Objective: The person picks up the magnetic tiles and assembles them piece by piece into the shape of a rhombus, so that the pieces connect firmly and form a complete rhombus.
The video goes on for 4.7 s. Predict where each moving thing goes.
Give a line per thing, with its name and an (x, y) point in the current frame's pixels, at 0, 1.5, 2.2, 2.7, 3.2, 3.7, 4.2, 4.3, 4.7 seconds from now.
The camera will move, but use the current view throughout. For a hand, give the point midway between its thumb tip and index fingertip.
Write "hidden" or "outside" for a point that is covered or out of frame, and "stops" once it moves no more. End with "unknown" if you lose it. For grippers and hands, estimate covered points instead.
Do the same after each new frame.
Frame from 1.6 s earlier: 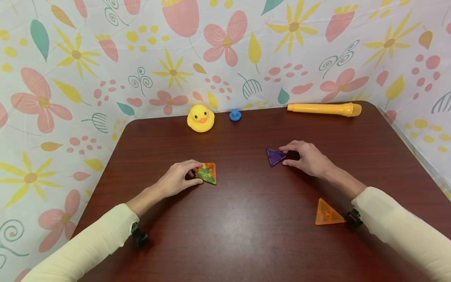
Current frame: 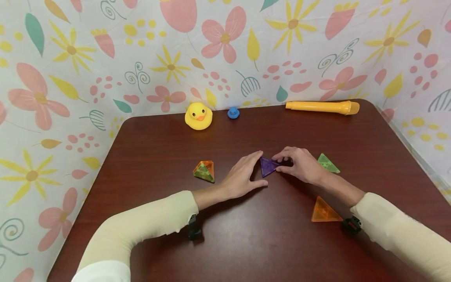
green triangular magnetic tile: (327, 164) (327, 164) (322, 162) (322, 162) (321, 161) (322, 161) (315, 159) (314, 159) (313, 153)
right hand: (283, 164) (330, 162) (331, 162) (325, 161) (323, 162) (324, 160) (322, 157) (322, 157) (323, 153)

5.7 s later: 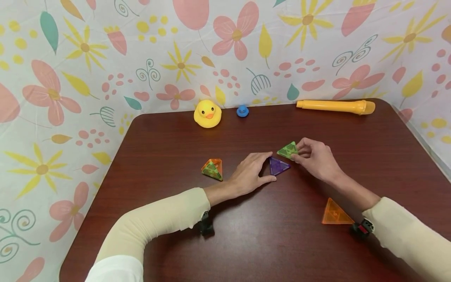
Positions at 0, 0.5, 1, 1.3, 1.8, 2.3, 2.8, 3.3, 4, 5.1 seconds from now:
green triangular magnetic tile: (289, 151) (283, 154) (281, 156) stops
right hand: (301, 154) (295, 158) (293, 161) (292, 162) (292, 161) (291, 161) (291, 161) (291, 161) (308, 163) (338, 206)

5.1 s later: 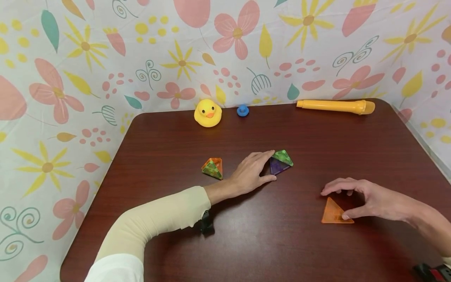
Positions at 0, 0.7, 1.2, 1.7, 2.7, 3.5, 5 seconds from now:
orange triangular magnetic tile: (334, 213) (332, 213) (329, 208) (327, 208) (322, 197) (307, 190) (292, 169)
right hand: (339, 204) (337, 208) (335, 205) (335, 205) (329, 189) (317, 185) (304, 167)

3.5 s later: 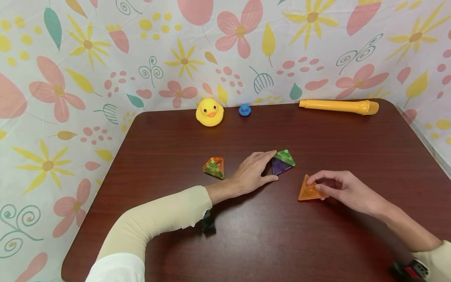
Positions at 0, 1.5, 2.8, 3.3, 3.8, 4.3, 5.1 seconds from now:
orange triangular magnetic tile: (309, 190) (294, 169) (286, 167) stops
right hand: (320, 185) (306, 167) (300, 164) (301, 160) (299, 164) stops

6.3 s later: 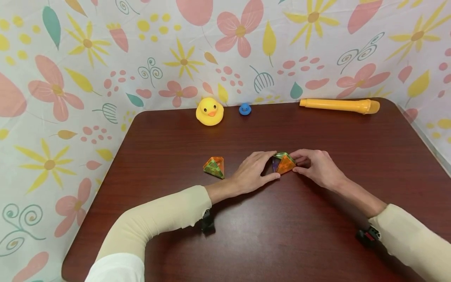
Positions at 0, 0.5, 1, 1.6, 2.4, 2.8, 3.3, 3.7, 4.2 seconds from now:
right hand: (299, 164) (299, 163) (295, 164) (291, 164) stops

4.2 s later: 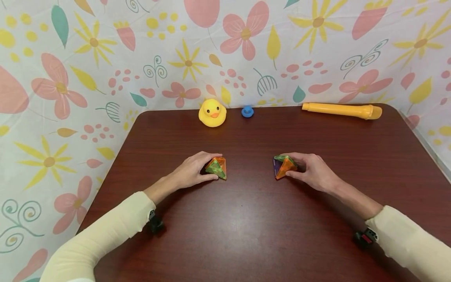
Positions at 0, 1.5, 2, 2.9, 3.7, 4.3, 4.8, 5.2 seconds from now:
green and orange magnetic tile pyramid: (217, 168) (233, 167) (239, 167) (246, 168) stops
purple triangular magnetic tile: (278, 167) (267, 168) (263, 168) (258, 169) stops
green triangular magnetic tile: (283, 157) (272, 159) (267, 159) (263, 160) stops
orange triangular magnetic tile: (286, 167) (276, 168) (271, 168) (265, 169) stops
left hand: (228, 167) (244, 168) (251, 169) (257, 169) (251, 169) stops
right hand: (291, 165) (281, 167) (276, 167) (271, 167) (280, 168) stops

